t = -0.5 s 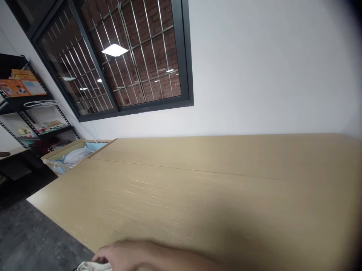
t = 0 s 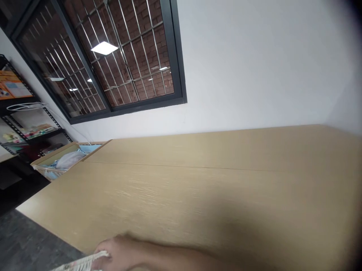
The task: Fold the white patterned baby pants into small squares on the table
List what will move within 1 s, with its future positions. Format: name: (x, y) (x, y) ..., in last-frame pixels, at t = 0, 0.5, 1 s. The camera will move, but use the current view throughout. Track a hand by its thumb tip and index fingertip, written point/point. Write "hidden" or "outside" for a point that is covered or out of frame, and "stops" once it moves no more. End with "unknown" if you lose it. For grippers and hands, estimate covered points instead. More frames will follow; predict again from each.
white patterned baby pants: (80, 265) (118, 231) (180, 217)
right hand: outside/(92, 263) (144, 215)/(143, 214) (199, 179)/(195, 181)

